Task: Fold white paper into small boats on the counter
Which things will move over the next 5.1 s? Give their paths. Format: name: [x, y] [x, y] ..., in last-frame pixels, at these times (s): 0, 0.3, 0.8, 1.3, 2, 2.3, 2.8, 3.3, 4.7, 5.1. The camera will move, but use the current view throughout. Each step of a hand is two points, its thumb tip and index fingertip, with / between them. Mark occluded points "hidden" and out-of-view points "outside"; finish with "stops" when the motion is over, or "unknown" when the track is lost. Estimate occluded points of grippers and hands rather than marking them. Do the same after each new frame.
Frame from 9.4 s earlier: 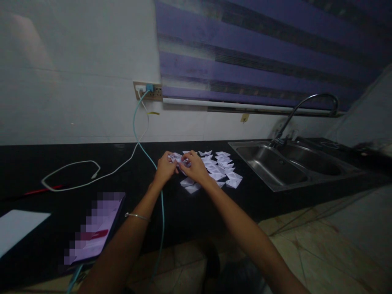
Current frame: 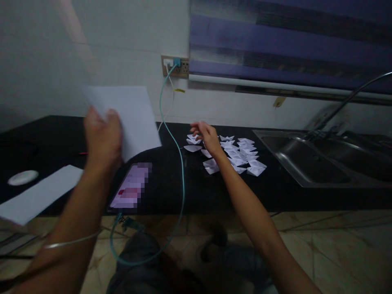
stack of white paper squares: hidden [210, 124] [204, 132] [206, 131] [203, 130] [204, 130] [207, 130] [199, 130] [211, 136] [210, 137]
right hand: [199, 122]/[191, 127] [213, 122]/[209, 123] [209, 131]/[207, 132] [213, 129]/[210, 132] [207, 128]/[205, 131] [209, 128]/[206, 129] [213, 127]/[212, 126] [210, 125]/[213, 128] [214, 137]/[214, 132] [213, 137]/[213, 133]

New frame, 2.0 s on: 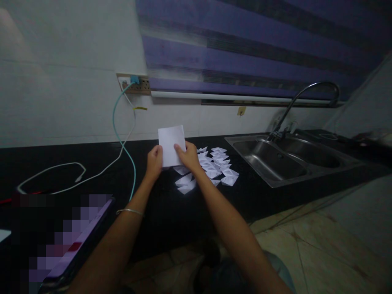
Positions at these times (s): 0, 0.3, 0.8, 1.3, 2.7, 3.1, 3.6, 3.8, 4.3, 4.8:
stack of white paper squares: [172, 146] [174, 146] [177, 146] [167, 147] [180, 152] [179, 153] [177, 152] [175, 155] [178, 154] [260, 187]
left hand: [163, 146]/[164, 152] [164, 144]/[168, 149] [168, 144]/[169, 150] [161, 147]/[158, 156] [167, 152]/[170, 151] [169, 156]/[169, 154] [167, 152]/[170, 153] unknown
right hand: [175, 144]/[175, 147] [176, 144]/[175, 145] [181, 143]/[181, 141] [178, 141]/[181, 144] [182, 153]/[182, 148] [181, 153]/[181, 149] [182, 151]/[187, 148] [182, 151]/[187, 150] [185, 147]/[190, 150] [271, 181]/[277, 186]

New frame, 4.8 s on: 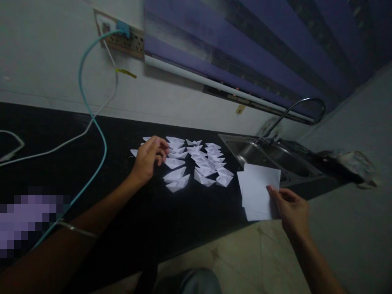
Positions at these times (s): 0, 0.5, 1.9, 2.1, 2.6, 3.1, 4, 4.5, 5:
stack of white paper squares: [260, 193] [251, 193] [249, 192] stops
single white paper sheet: hidden hidden [170, 134] [168, 145] [171, 159] [171, 147] [168, 150] stops
left hand: [162, 137]/[167, 147] [165, 140]/[170, 150] [152, 130]/[163, 136] [139, 126]/[164, 137] [169, 158]/[173, 158] [172, 148]/[172, 152] [172, 157]/[168, 156] stops
right hand: [267, 187]/[270, 192] [261, 189]/[263, 191] [182, 139]/[181, 138] [183, 143]/[180, 141] [183, 143]/[178, 137] [180, 143]/[181, 155] [181, 143]/[181, 154] [182, 143]/[180, 152] [175, 148]/[174, 153]

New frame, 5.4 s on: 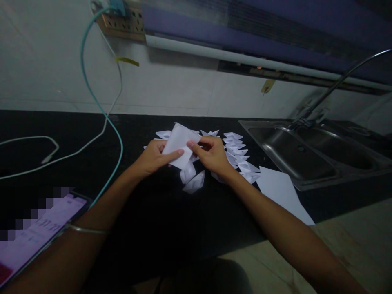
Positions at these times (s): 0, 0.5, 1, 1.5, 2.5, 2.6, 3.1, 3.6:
single white paper sheet: [182, 145] [187, 140] [182, 151] [181, 150] [179, 159] [179, 161] [180, 155] [184, 148]
left hand: [185, 152]/[181, 155] [185, 152]/[179, 163] [186, 151]/[179, 159] [179, 144]/[170, 166] [175, 137]/[169, 157] [171, 133]/[168, 154] [169, 132]/[170, 155] [182, 142]/[175, 162]
right hand: [188, 141]/[190, 149] [193, 139]/[192, 143] [186, 147]/[189, 152] [188, 147]/[191, 151] [187, 154]/[185, 154] [186, 155]/[185, 155] [186, 149]/[187, 151] [189, 144]/[190, 145]

